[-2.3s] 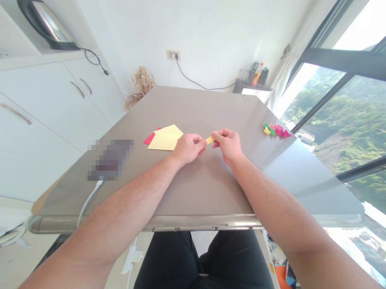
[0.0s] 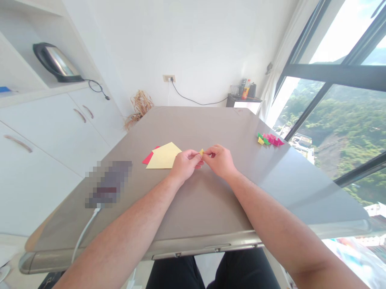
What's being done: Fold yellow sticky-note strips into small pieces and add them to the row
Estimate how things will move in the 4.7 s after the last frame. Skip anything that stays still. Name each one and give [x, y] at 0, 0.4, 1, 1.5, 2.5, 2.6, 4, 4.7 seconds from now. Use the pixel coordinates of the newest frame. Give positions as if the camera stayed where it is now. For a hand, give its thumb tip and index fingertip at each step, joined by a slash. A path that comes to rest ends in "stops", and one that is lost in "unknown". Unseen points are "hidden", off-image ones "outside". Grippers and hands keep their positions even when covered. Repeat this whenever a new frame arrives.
small yellow folded paper piece: [202, 152] [202, 154] [201, 155] [194, 152] [255, 129] [254, 130] [254, 135] [254, 135]
left hand: [205, 155]/[203, 158] [205, 154]/[204, 153] [202, 154]/[202, 153] [193, 149]/[195, 147] [204, 159]/[203, 158] [205, 159]/[203, 159] [205, 159]/[203, 161] [202, 168]/[208, 171]
right hand: [205, 156]/[204, 159] [203, 156]/[205, 161] [202, 156]/[203, 163] [204, 157]/[198, 158] [262, 131]/[257, 131] [261, 132]/[256, 132] [219, 145]/[218, 147] [206, 155]/[206, 162]

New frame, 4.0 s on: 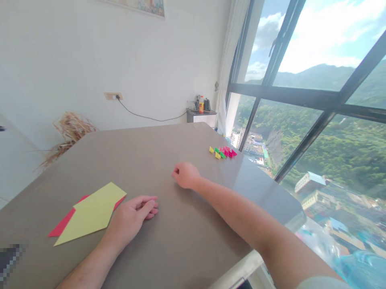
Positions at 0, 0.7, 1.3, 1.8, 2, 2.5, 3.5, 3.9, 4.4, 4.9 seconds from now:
yellow sticky-note sheet: [92, 212] [92, 212] [92, 212] [91, 212] [113, 195] [163, 188] [144, 192] [148, 189] stops
left hand: [157, 199]/[158, 200] [154, 213]/[162, 214] [171, 233]/[176, 208] [173, 230]/[177, 208] [168, 222]/[171, 204] [139, 197]/[138, 199] [136, 199]/[135, 195] [138, 195]/[141, 192] [139, 195]/[136, 194] [137, 194]/[134, 195]
right hand: [176, 172]/[176, 174] [160, 192]/[162, 199] [103, 233]/[107, 207] [108, 219]/[113, 219] [131, 188]/[131, 189] [174, 184]/[182, 183] [158, 206]/[153, 192] [154, 197]/[158, 195] [155, 192]/[160, 192] [155, 191]/[160, 192]

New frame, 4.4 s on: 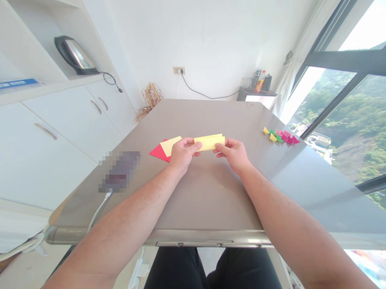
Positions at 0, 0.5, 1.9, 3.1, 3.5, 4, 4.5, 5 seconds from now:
yellow sticky-note sheet: [209, 142] [210, 143] [208, 144] [208, 144] [215, 158] [213, 155] [209, 158] [212, 159]
left hand: [204, 143]/[199, 143] [202, 142]/[198, 143] [201, 142]/[198, 144] [201, 141]/[197, 144] [208, 151]/[203, 155] [210, 149]/[207, 153] [210, 149]/[205, 153] [210, 147]/[207, 150]

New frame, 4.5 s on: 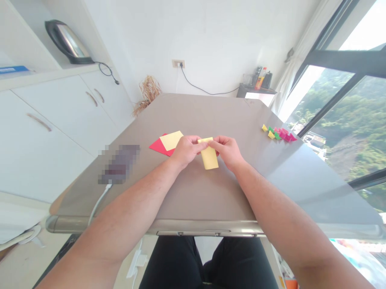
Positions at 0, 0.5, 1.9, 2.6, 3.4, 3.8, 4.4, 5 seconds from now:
yellow sticky-note sheet: [208, 153] [211, 154] [209, 152] [211, 150] [214, 144] [217, 142] [221, 138] [208, 145]
left hand: [210, 144]/[205, 148] [209, 142]/[207, 144] [212, 141]/[209, 146] [211, 140]/[207, 147] [212, 141]/[209, 148] [213, 145]/[208, 151] [209, 142]/[208, 146] [201, 143]/[200, 146]
right hand: [209, 144]/[213, 148] [211, 142]/[216, 147] [212, 140]/[217, 146] [214, 138]/[219, 145] [220, 134]/[224, 141] [223, 133]/[226, 139] [230, 130]/[233, 136] [212, 143]/[212, 136]

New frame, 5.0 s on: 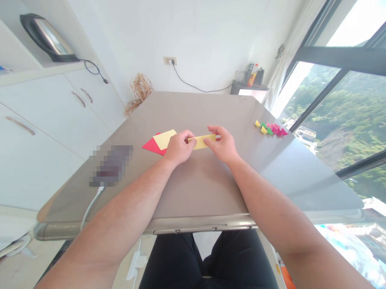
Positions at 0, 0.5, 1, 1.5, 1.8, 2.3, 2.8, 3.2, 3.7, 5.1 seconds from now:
yellow sticky-note sheet: [202, 142] [204, 149] [197, 140] [203, 148] [202, 148] [203, 149] [201, 148] [200, 151] [196, 150] [198, 154]
left hand: [195, 141]/[194, 143] [200, 141]/[199, 145] [188, 135]/[188, 138] [200, 141]/[201, 141] [197, 141]/[199, 144] [196, 139]/[196, 141] [202, 144]/[202, 147] [199, 145]/[200, 148] [197, 143]/[199, 145] [201, 146]/[199, 148]
right hand: [206, 140]/[206, 133] [203, 143]/[204, 147] [218, 132]/[218, 133] [205, 141]/[206, 146] [206, 141]/[207, 145] [210, 141]/[212, 145] [206, 144]/[208, 144] [206, 145]/[204, 144] [207, 147]/[199, 143] [202, 148]/[204, 147]

